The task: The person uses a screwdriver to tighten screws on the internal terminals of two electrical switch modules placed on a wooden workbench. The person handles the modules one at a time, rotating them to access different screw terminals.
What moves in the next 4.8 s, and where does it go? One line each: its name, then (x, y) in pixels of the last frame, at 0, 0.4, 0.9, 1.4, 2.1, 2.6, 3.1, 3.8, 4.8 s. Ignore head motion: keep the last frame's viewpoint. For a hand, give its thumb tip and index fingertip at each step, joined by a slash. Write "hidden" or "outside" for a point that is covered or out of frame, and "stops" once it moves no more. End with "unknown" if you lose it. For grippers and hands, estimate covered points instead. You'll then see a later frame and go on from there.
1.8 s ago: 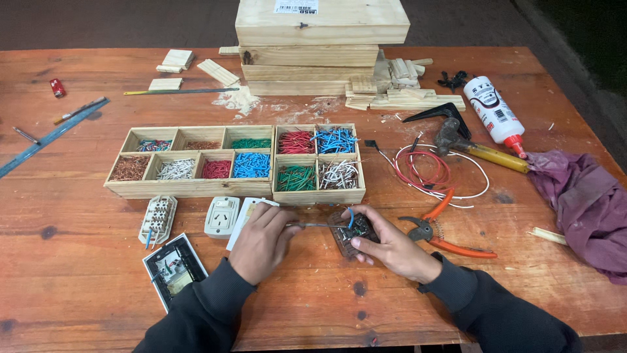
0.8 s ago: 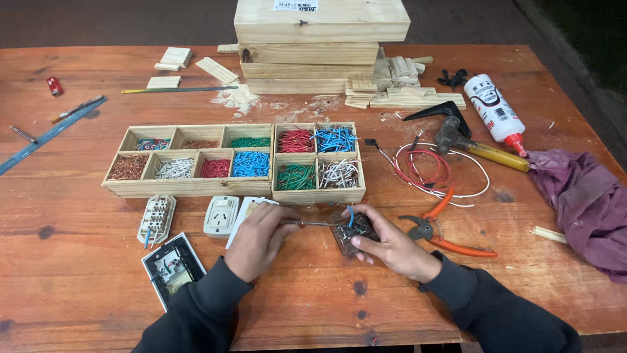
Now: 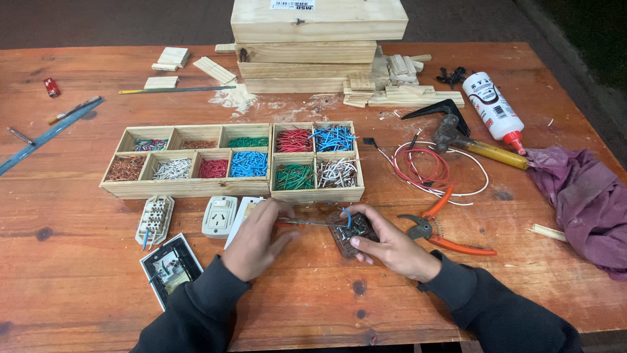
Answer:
small screwdriver with orange handle: (302, 223) (301, 224) (299, 227) (297, 234) (297, 236) (295, 234) (302, 225) (291, 216) (299, 225)
dark translucent socket module: (354, 235) (352, 236) (350, 238) (345, 246) (342, 245) (340, 243) (340, 242) (340, 242) (347, 232)
short blue wire piece: (349, 218) (347, 219) (348, 222) (337, 233) (335, 236) (352, 233) (350, 182) (342, 140) hidden
left hand: (298, 236)/(293, 215) (298, 233)/(295, 215) (298, 231)/(294, 219) (293, 235)/(291, 231) (295, 237)/(296, 229) (291, 239)/(293, 231) (299, 234)/(299, 231) (286, 224)/(288, 220) (291, 233)/(290, 220)
right hand: (353, 242)/(344, 215) (351, 242)/(342, 215) (351, 243)/(342, 217) (343, 255)/(339, 234) (340, 241)/(338, 235) (344, 237)/(340, 234) (359, 189)/(361, 186) (338, 147)/(343, 139) (347, 244)/(344, 227)

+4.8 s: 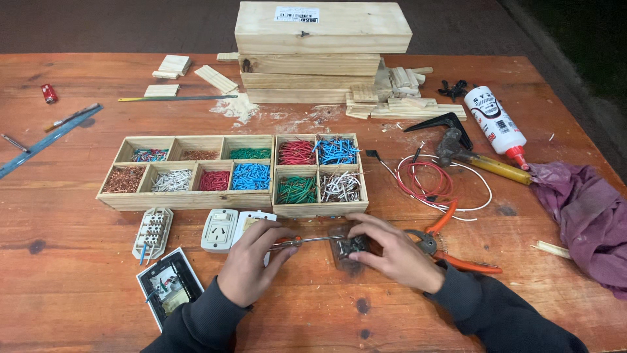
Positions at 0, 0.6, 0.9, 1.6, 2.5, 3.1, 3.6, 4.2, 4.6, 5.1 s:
dark translucent socket module: (351, 247) (351, 234) stops
right hand: (351, 259)/(348, 241) (353, 246)/(351, 226) (354, 246)/(350, 227) (354, 246)/(349, 230) (348, 249)/(348, 230) (353, 245)/(352, 227) stops

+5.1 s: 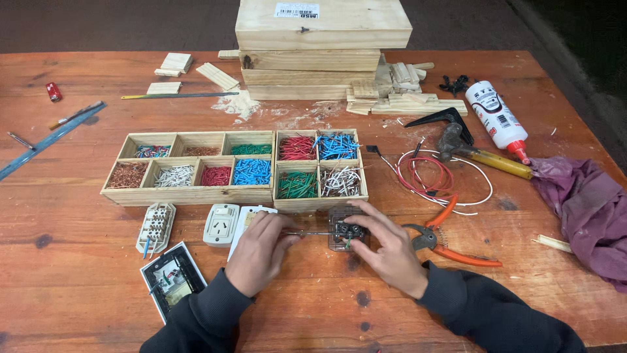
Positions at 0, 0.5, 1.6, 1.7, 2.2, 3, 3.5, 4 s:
left hand: (298, 236)/(297, 231) (296, 239)/(295, 232) (304, 242)/(294, 237) (302, 244)/(298, 233) (299, 241)/(299, 237) (300, 239)/(296, 236) (306, 248)/(298, 232) (299, 243)/(292, 246)

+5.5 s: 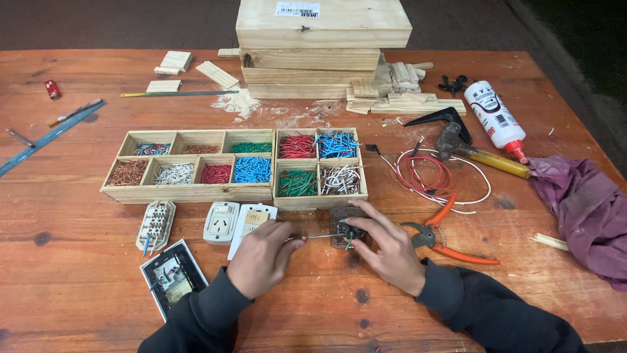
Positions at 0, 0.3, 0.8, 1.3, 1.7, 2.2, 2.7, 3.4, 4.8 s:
short green wire piece: (348, 245) (347, 248) (349, 243) hidden hidden hidden (349, 244) hidden (363, 230)
left hand: (301, 239)/(299, 237) (300, 237)/(295, 243) (302, 245)/(297, 234) (305, 242)/(300, 242) (304, 243)/(299, 246) (303, 245)/(294, 229) (301, 241)/(297, 243) (301, 244)/(296, 232) (319, 257)/(304, 238)

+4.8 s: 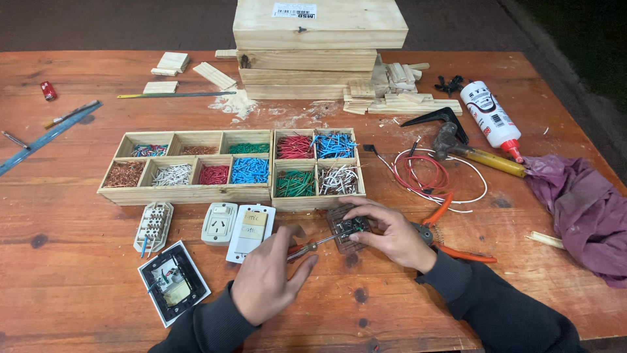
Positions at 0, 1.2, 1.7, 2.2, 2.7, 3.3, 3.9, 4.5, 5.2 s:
small screwdriver with orange handle: (312, 245) (306, 231) (306, 231) (304, 237) (308, 243) (299, 241) (304, 250) (307, 254) (308, 256)
dark translucent socket module: (350, 227) (350, 222) (349, 222) (348, 224) (346, 225) (340, 246) (338, 249) (336, 252) (339, 255)
short green wire piece: (361, 229) (352, 237) (351, 237) (350, 237) (347, 239) hidden hidden hidden (342, 243)
left hand: (316, 257)/(302, 238) (299, 240)/(296, 226) (299, 237)/(297, 231) (297, 233)/(295, 240) (302, 239)/(295, 246) (303, 247)/(300, 234) (309, 257)/(310, 237) (315, 260)/(312, 238) (315, 263)/(313, 242)
right hand: (350, 236)/(344, 221) (355, 231)/(350, 217) (351, 233)/(349, 216) (352, 233)/(346, 216) (349, 237)/(343, 219) (336, 256)/(336, 238) (341, 247)/(340, 244) (340, 245)/(339, 241) (341, 245)/(343, 238)

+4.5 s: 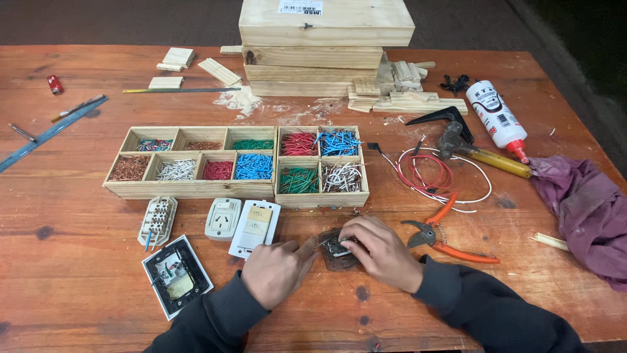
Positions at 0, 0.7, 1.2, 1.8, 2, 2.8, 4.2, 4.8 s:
small screwdriver with orange handle: (310, 251) (311, 253) (290, 224) (263, 204) (270, 207) (277, 213) (216, 208) (180, 209)
dark translucent socket module: (339, 249) (342, 252) (345, 251) (345, 251) (343, 255) (325, 247) (282, 228) (261, 226)
short green wire piece: hidden (345, 240) (336, 219) (307, 185) hidden hidden hidden hidden
left hand: (318, 257)/(315, 236) (318, 260)/(316, 240) (290, 232)/(292, 232) (259, 210)/(265, 212) (264, 215)/(271, 214) (272, 219)/(283, 216) (224, 241)/(214, 204) (191, 235)/(179, 211)
right hand: (343, 243)/(342, 238) (344, 243)/(347, 235) (342, 224)/(344, 219) (309, 190)/(309, 182) (324, 242)/(326, 230) (332, 244)/(336, 207) (284, 249)/(287, 210) (263, 253)/(266, 214)

